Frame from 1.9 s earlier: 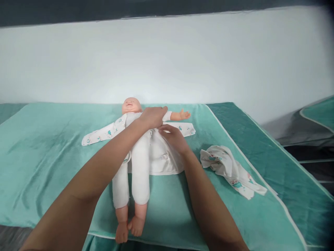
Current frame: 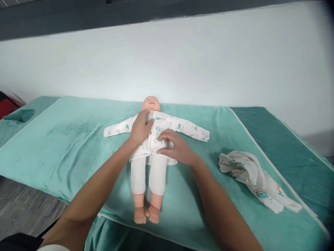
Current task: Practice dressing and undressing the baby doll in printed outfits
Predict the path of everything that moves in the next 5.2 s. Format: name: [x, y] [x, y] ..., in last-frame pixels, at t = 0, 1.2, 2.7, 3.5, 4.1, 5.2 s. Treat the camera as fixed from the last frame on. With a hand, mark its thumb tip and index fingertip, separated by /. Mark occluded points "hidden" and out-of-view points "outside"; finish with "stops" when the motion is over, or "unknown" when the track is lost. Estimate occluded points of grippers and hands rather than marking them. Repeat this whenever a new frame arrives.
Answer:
baby doll: [150, 143] [150, 143] [150, 143] [150, 143] [154, 139] [152, 136]
white printed baby shirt: [154, 132] [146, 136] [149, 135] [151, 135] [153, 131] [152, 132]
left hand: [153, 120]/[153, 113] [131, 130]/[131, 132] [131, 135]/[134, 135] [130, 133]/[132, 133] [142, 132]/[141, 121] [140, 143]/[138, 133]
right hand: [157, 152]/[159, 142] [151, 151]/[148, 140] [180, 136]/[178, 132] [207, 131]/[210, 125] [172, 131]/[171, 132] [167, 149]/[171, 138]

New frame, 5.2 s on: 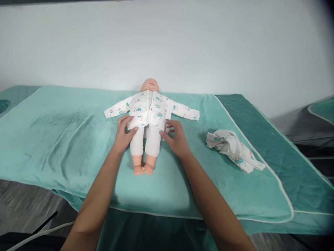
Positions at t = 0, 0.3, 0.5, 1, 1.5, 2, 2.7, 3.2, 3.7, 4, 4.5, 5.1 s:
white printed baby shirt: [150, 109] [152, 109] [154, 106] [153, 105] [128, 144] stops
white printed baby pants: [233, 149] [233, 149] [233, 149] [233, 149] [233, 149] [174, 141] [138, 156] [113, 137] [102, 161] [108, 172] [124, 164] [123, 170]
left hand: [136, 127]/[134, 119] [141, 128]/[142, 121] [141, 127]/[142, 122] [139, 127]/[138, 127] [134, 132]/[134, 129] [140, 151]/[141, 139] [123, 141]/[133, 136] [56, 75]/[81, 95] [75, 97]/[94, 114] [115, 125]/[106, 105] [130, 123]/[115, 134] [129, 129]/[103, 125]
right hand: [162, 131]/[165, 121] [159, 125]/[153, 117] [157, 124]/[150, 116] [155, 132]/[148, 127] [207, 146]/[218, 134] [187, 139]/[187, 134] [146, 145]/[137, 129] [167, 90]/[147, 85] [122, 146]/[130, 139] [121, 141]/[133, 143] [127, 147]/[142, 141] [127, 132]/[159, 129]

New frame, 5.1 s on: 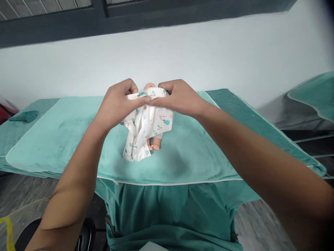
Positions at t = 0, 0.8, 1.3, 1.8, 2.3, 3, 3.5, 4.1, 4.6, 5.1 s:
white printed baby pants: [146, 120] [152, 118] [149, 119] [139, 120] [146, 120] [151, 129] [150, 137] [147, 137] [151, 143] [152, 149]
left hand: [147, 102]/[135, 100] [151, 97]/[143, 104] [151, 107]/[143, 113] [131, 89]/[135, 99] [150, 108]/[149, 106] [150, 124]/[152, 119] [150, 128]/[153, 127] [154, 122]/[154, 121] [157, 133]/[157, 132] [158, 141]/[160, 140]
right hand: [146, 103]/[161, 101] [153, 75]/[159, 89] [153, 77]/[154, 91] [148, 99]/[148, 106] [150, 86]/[145, 95] [157, 99]/[148, 108] [158, 114]/[151, 117] [153, 129]/[150, 125] [157, 134]/[155, 132] [159, 141]/[157, 141]

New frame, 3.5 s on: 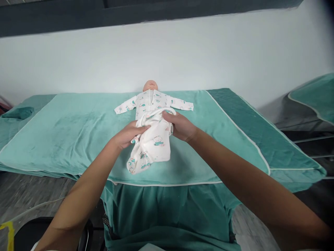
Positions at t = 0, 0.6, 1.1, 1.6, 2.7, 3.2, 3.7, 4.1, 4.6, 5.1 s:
white printed baby pants: [151, 138] [147, 138] [151, 144] [152, 149] [154, 143] [163, 138] [160, 129] [156, 131] [151, 131] [151, 131]
left hand: [151, 129]/[153, 127] [155, 122]/[155, 121] [157, 134]/[158, 132] [159, 142]/[160, 141] [161, 129]/[160, 129] [169, 133]/[169, 127] [160, 118]/[160, 115] [155, 116]/[152, 117] [148, 113]/[147, 119] [148, 117]/[145, 117]
right hand: [160, 114]/[152, 116] [154, 129]/[150, 125] [157, 134]/[156, 131] [159, 142]/[157, 141] [168, 132]/[170, 133] unknown

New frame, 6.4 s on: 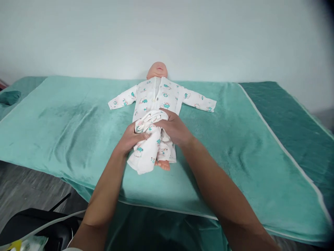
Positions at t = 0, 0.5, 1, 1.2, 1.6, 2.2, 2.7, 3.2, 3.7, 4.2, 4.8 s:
white printed baby pants: [151, 139] [147, 140] [155, 137] [153, 137] [150, 140] [157, 160] [152, 158] [152, 155] [149, 147] [148, 142] [150, 137]
right hand: [152, 124]/[152, 121] [147, 139]/[146, 133] [152, 123]/[156, 122] [150, 125]/[152, 125] [147, 131]/[144, 128] [153, 146]/[153, 146] [151, 146]/[155, 147] [150, 141]/[150, 142] [148, 143]/[150, 138] [150, 134]/[146, 131] [151, 126]/[153, 127]

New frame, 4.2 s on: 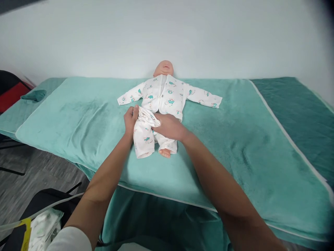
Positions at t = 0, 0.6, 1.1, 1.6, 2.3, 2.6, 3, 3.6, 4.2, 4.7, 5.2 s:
left hand: [138, 104]/[134, 116] [140, 99]/[136, 112] [133, 101]/[136, 114] [145, 115]/[144, 106] [122, 102]/[125, 111] [126, 104]/[126, 107] [115, 101]/[117, 105] [132, 98]/[133, 95] [139, 83]/[137, 86] [143, 102]/[142, 103] [142, 129]/[139, 129]
right hand: [153, 126]/[150, 123] [155, 119]/[156, 120] [153, 123]/[154, 118] [166, 113]/[169, 110] [167, 111]/[166, 107] [166, 107]/[166, 107] [212, 98]/[208, 109] [192, 109]/[191, 114] [182, 90]/[179, 83] [172, 107]/[177, 113] [169, 128]/[176, 125]

